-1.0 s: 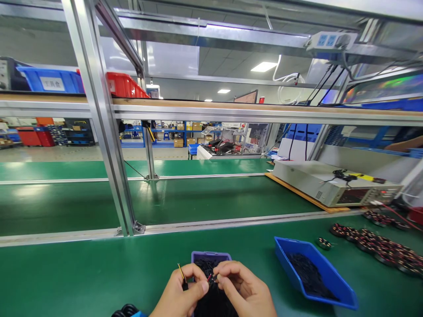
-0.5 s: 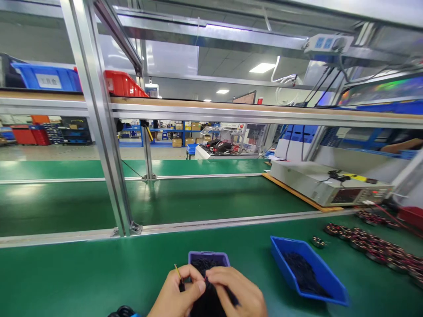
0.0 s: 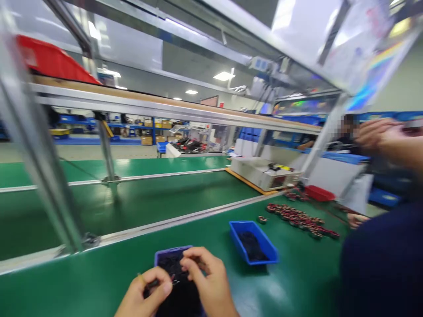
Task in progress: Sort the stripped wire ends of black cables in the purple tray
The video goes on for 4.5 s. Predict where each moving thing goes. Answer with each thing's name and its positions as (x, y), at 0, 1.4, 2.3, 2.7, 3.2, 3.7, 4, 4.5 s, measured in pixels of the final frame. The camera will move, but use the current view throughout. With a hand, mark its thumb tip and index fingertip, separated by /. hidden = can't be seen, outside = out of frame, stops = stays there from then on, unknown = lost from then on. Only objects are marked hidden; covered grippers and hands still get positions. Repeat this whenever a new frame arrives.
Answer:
black cable with stripped red and yellow wire ends: (159, 284) (155, 288) (154, 281) (166, 269) (170, 272) (171, 276) stops
left hand: (174, 279)/(168, 295) (174, 277)/(167, 290) (157, 268)/(173, 279) (170, 264)/(168, 271) (178, 268)/(170, 278) (177, 271)/(170, 278) stops
right hand: (184, 258)/(180, 257) (176, 269)/(174, 276) (177, 281)/(173, 278) (181, 265)/(173, 273) (180, 262)/(173, 258) (186, 260)/(182, 267) (187, 261)/(183, 270) (185, 258)/(184, 261)

